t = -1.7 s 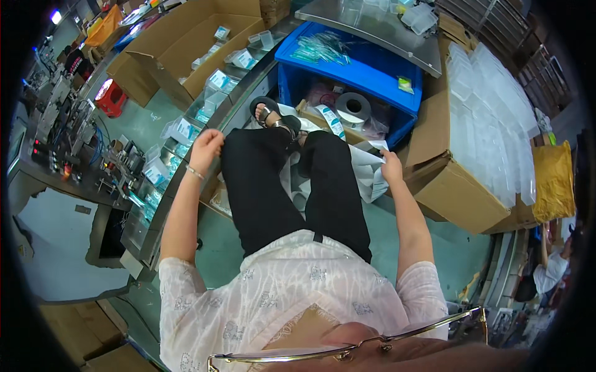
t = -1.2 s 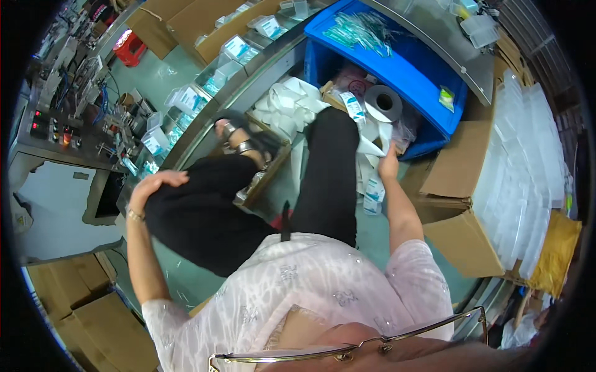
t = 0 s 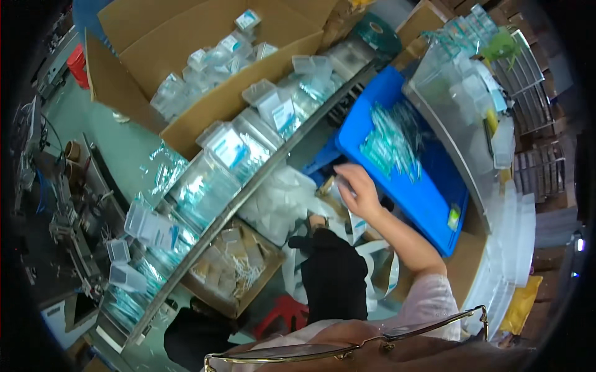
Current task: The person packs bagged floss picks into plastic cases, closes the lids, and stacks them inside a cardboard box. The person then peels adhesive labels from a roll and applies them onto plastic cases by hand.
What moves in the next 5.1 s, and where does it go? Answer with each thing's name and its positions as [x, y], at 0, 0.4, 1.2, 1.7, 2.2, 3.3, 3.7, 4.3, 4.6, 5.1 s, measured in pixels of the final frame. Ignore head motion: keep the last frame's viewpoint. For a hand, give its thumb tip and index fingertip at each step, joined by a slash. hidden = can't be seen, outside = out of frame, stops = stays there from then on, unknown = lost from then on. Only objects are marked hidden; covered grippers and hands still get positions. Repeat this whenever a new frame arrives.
clear plastic case: [312, 67] [317, 67] [233, 269] [242, 278] [230, 256] outside outside outside outside outside
bunch of teal bagged floss picks: [317, 90] [317, 90] [306, 95] [300, 96] [229, 289] outside outside outside outside outside
left hand: [272, 305]/[263, 295] [270, 272]/[256, 259] [251, 279]/[210, 259] [261, 287]/[222, 263] [268, 290]/[210, 252] outside outside outside outside outside
right hand: [344, 185]/[341, 170] [332, 73]/[331, 66] [301, 99]/[311, 81] [298, 102]/[297, 81] [244, 307]/[221, 262] outside outside outside outside outside

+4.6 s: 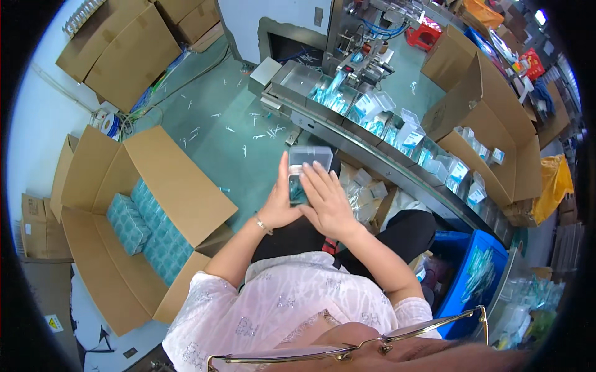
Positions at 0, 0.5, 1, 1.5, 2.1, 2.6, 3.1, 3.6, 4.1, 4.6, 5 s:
clear plastic case: [306, 176] [301, 198] [289, 188] [266, 208] [177, 290] hidden hidden hidden hidden hidden hidden
clear plastic case: [476, 191] [476, 191] [476, 191] [476, 191] [476, 191] [476, 191] [478, 187] [408, 186] [386, 191] [406, 175] [385, 167]
bunch of teal bagged floss picks: [299, 189] [299, 202] [289, 191] [268, 210] [177, 290] hidden hidden hidden hidden hidden hidden
bunch of teal bagged floss picks: [453, 205] [453, 205] [453, 205] [453, 205] [453, 205] [453, 205] [453, 205] [450, 197] [460, 192] [417, 166] [370, 169]
left hand: [309, 201]/[284, 151] [292, 216]/[311, 174] [292, 196]/[289, 167] [291, 194]/[283, 170] [168, 293]/[165, 281] [250, 140]/[256, 120] [434, 205]/[452, 186] [401, 205]/[407, 173] [383, 208]/[384, 175] [394, 198]/[408, 165] [371, 193]/[383, 156]
right hand: [306, 204]/[306, 172] [310, 203]/[328, 165] [286, 211]/[301, 170] [289, 212]/[287, 173] [384, 181]/[389, 164] [460, 225]/[469, 221] [474, 192]/[478, 194] [457, 185]/[466, 197] [457, 194]/[468, 194] [425, 182]/[443, 168] [375, 195]/[412, 178]

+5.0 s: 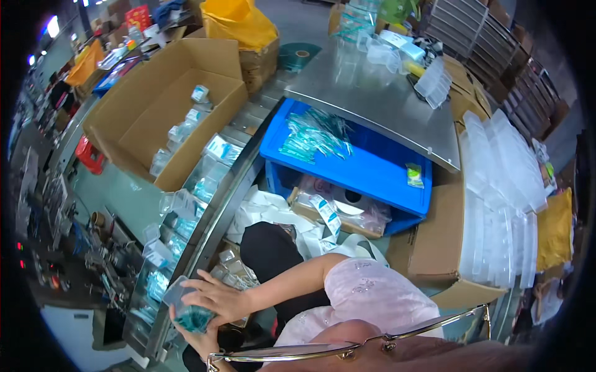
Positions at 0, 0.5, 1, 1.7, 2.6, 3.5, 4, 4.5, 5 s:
clear plastic case: [189, 305] [184, 362] outside outside hidden hidden hidden hidden hidden
clear plastic case: [222, 149] [222, 149] [222, 149] [222, 149] [222, 149] [189, 217] [245, 308] [195, 327] outside
bunch of teal bagged floss picks: [194, 318] [215, 357] outside outside hidden hidden hidden hidden hidden
bunch of teal bagged floss picks: hidden hidden hidden hidden hidden [217, 162] [216, 154] [206, 339] outside
left hand: [216, 319]/[179, 306] outside outside outside [201, 370]/[186, 365] [173, 218]/[180, 214] [231, 318]/[225, 300] [226, 336]/[192, 327] outside
right hand: [213, 330]/[187, 303] outside outside/[196, 371] [223, 333]/[197, 329] [254, 168]/[249, 157] [211, 174]/[223, 154] [217, 162]/[218, 144] [219, 348]/[192, 318] outside

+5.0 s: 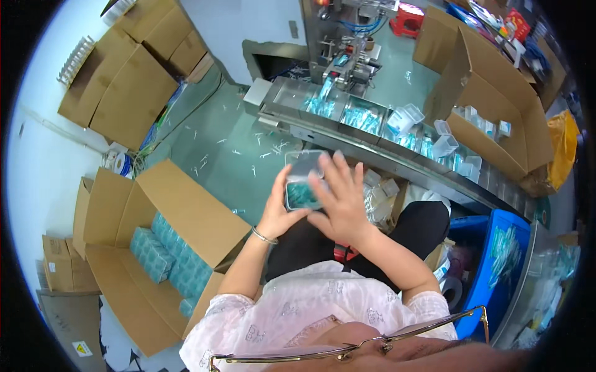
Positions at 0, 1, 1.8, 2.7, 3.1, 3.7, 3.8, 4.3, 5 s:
clear plastic case: [304, 182] [285, 204] hidden hidden hidden hidden hidden hidden hidden
clear plastic case: [468, 168] [468, 168] hidden [469, 160] [435, 169] [355, 182] [357, 184] [348, 184] [379, 179]
bunch of teal bagged floss picks: [301, 194] [288, 208] hidden hidden hidden hidden hidden hidden hidden
bunch of teal bagged floss picks: [447, 161] [447, 161] [447, 161] [447, 161] [447, 163] [441, 159] [443, 163] [439, 155] [410, 159]
left hand: [310, 210]/[292, 169] [291, 221]/[284, 185] [186, 286]/[182, 286] [428, 190]/[445, 169] [425, 181]/[434, 150] [354, 207]/[350, 173] [355, 207]/[351, 174] [347, 207]/[342, 174] [370, 202]/[374, 164]
right hand: [305, 217]/[304, 183] [292, 231]/[294, 185] [429, 165]/[433, 148] [463, 167]/[474, 164] [454, 155]/[468, 157] [439, 148]/[444, 153] [441, 150]/[440, 156] [439, 146]/[448, 159] [421, 162]/[426, 147]

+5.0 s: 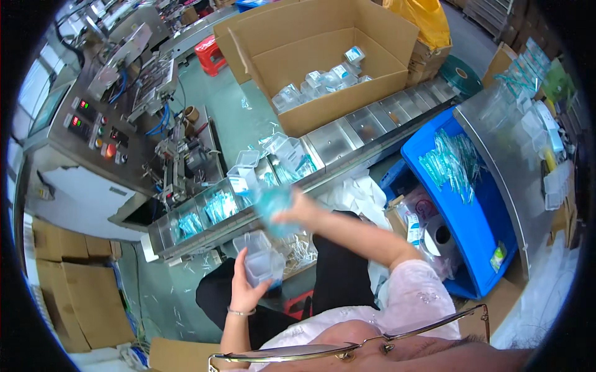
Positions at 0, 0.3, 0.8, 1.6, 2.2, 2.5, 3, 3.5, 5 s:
clear plastic case: [260, 259] [227, 276] [194, 325] [204, 338] [204, 340] outside hidden hidden hidden
clear plastic case: [286, 152] [286, 152] [286, 152] [286, 152] [286, 152] [288, 151] [292, 151] [295, 150] [242, 268]
bunch of teal bagged floss picks: [277, 208] [242, 278] [220, 310] [224, 324] [218, 323] [193, 364] hidden hidden hidden
bunch of teal bagged floss picks: [298, 169] [298, 169] [298, 169] [298, 169] [298, 169] [298, 169] [298, 169] [298, 169] [260, 208]
left hand: [272, 282]/[247, 251] [263, 289]/[230, 258] [234, 317]/[199, 299] [235, 336]/[205, 325] [219, 325]/[200, 313] [206, 370]/[189, 369] outside [200, 308]/[188, 297] [257, 290]/[226, 259]
right hand: [277, 213]/[276, 188] [247, 300]/[242, 263] [231, 335]/[200, 323] [231, 319]/[203, 290] [235, 332]/[204, 318] [263, 258]/[248, 243] [303, 214]/[293, 203] [310, 154]/[312, 132] [255, 216]/[257, 192]

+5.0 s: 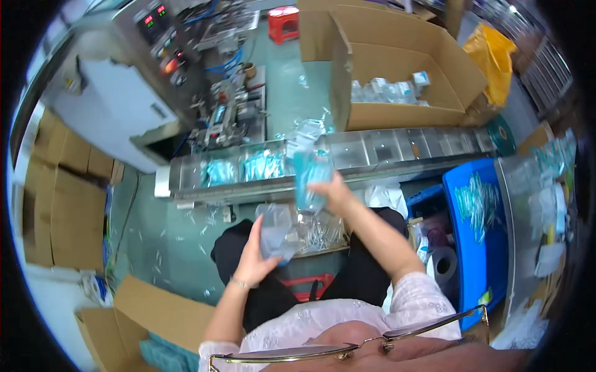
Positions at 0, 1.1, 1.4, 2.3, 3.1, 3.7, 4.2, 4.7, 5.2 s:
clear plastic case: [277, 232] [199, 310] [205, 318] outside hidden hidden hidden hidden hidden
clear plastic case: [305, 138] [305, 138] [305, 138] [305, 138] [305, 138] [266, 197] [241, 248] [252, 246] [247, 247]
bunch of teal bagged floss picks: [312, 179] [224, 281] [229, 295] outside hidden hidden hidden hidden hidden
bunch of teal bagged floss picks: [311, 163] [311, 163] [311, 163] [311, 163] [311, 163] [311, 163] [290, 154] [298, 153] [246, 255]
left hand: [283, 259]/[263, 218] [227, 290]/[203, 277] [240, 308]/[215, 273] outside/[176, 366] [167, 353]/[157, 344] [266, 211]/[239, 176] [250, 270]/[225, 242] [259, 269]/[234, 232] [262, 271]/[244, 232]
right hand: [309, 185]/[314, 163] [239, 283]/[224, 254] [245, 297]/[222, 258] [351, 184]/[344, 169] [339, 210]/[337, 198] [285, 187]/[288, 175] [278, 153]/[308, 144] [289, 156]/[296, 146] [249, 266]/[253, 234]

